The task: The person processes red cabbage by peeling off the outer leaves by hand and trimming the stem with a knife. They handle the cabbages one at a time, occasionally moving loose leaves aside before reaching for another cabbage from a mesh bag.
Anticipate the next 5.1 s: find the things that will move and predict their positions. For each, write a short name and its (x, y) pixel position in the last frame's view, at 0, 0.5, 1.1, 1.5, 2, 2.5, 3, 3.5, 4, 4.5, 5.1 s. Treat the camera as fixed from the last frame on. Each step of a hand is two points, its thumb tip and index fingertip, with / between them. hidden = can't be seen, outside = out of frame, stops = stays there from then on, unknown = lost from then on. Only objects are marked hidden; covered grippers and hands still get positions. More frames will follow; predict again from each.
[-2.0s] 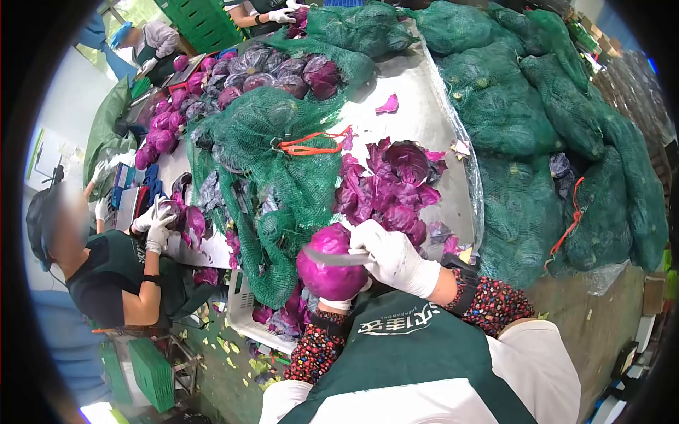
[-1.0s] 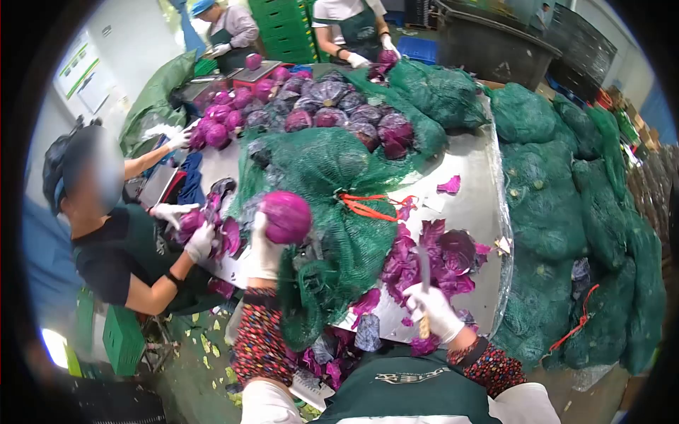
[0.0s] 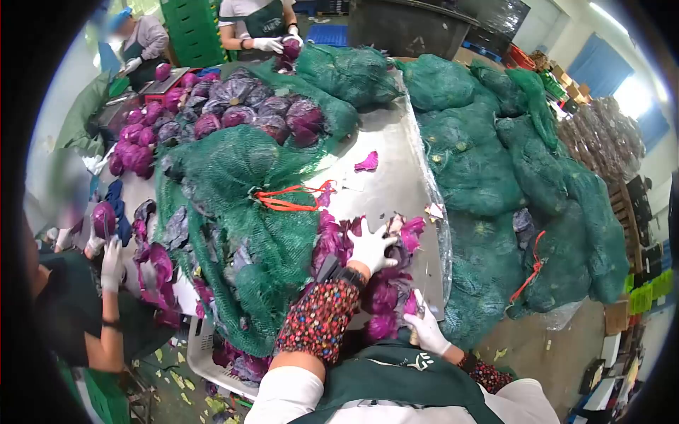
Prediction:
red cabbage with dark outer leaves: hidden hidden (217, 158) (225, 148) (261, 187) (350, 278) (355, 271) (365, 282) (368, 283) (365, 301) (353, 290)
curved knife: (412, 323) (275, 361) (222, 158) (289, 144) (330, 196) (370, 254) (355, 278) (362, 246) (372, 267) (375, 242) (343, 284)
pile of loose cabbage leaves: (377, 273) (270, 359) stops
green mesh bag with orange drawstring: (246, 217) (246, 217) (245, 202) (252, 206) (238, 212) stops
left hand: (392, 266)/(394, 239) (268, 390)/(263, 376) (203, 208)/(197, 197) (237, 163)/(211, 148) (277, 213)/(236, 192) (358, 300)/(326, 262) (358, 289)/(337, 253) (367, 301)/(348, 260) (373, 297)/(349, 262) (364, 319)/(340, 279) (363, 304)/(334, 264)
right hand: (405, 318)/(413, 294) (295, 360)/(280, 351) (246, 160)/(235, 129) (293, 161)/(290, 145) (318, 199)/(312, 186) (376, 277)/(379, 261) (370, 289)/(377, 282) (369, 260)/(371, 263) (377, 279)/(373, 260) (380, 247)/(384, 243) (358, 297)/(361, 268)

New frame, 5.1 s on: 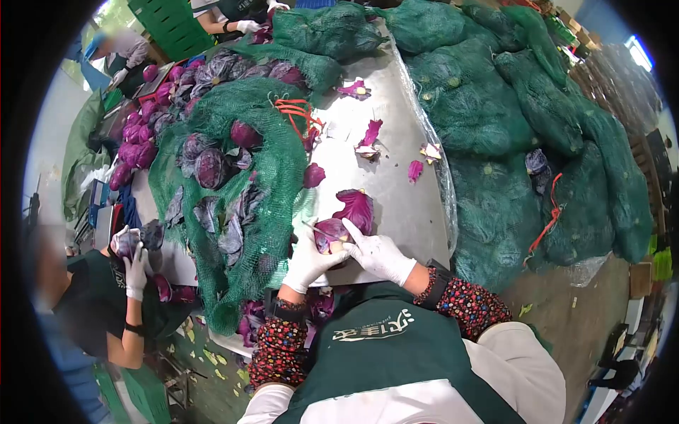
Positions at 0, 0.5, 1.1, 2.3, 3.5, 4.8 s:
red cabbage with dark outer leaves: (331, 240) (333, 229) (329, 249) (316, 266) (343, 250) (336, 259)
curved knife: (329, 235) (337, 211) (352, 205) (350, 196) (363, 215) (363, 214)
left hand: (349, 255)/(318, 216) (348, 232)/(326, 211) (334, 252)/(311, 231) (333, 279)/(290, 247) (359, 264)/(322, 228) (349, 282)/(321, 241)
right hand: (344, 248)/(347, 217) (356, 232)/(349, 216) (357, 227)/(353, 212) (350, 205)/(356, 194) (374, 236)/(372, 226) (360, 242)/(371, 233)

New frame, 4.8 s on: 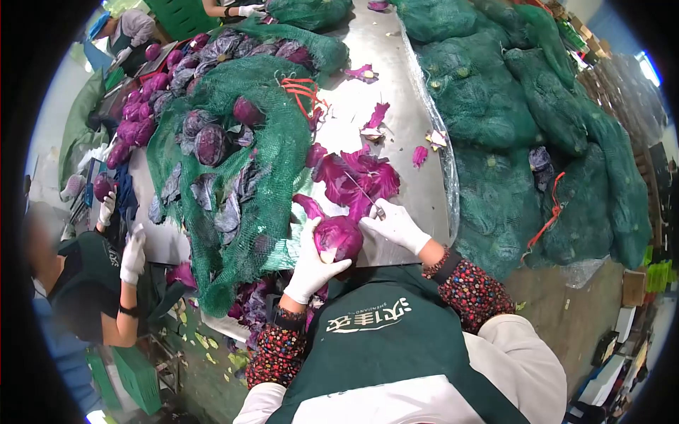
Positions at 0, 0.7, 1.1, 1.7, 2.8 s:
red cabbage with dark outer leaves: (337, 240) (338, 238) (314, 229) (312, 220) (320, 214)
curved knife: (366, 195) (341, 210) (403, 192) (356, 189) (366, 178)
left hand: (349, 264)/(322, 221) (347, 263)/(330, 216) (300, 258)/(292, 203) (272, 225)/(305, 204) (278, 216)/(314, 202)
right hand: (361, 224)/(373, 215) (351, 228)/(359, 214) (401, 204)/(407, 197) (345, 225)/(346, 203) (346, 215)/(347, 187)

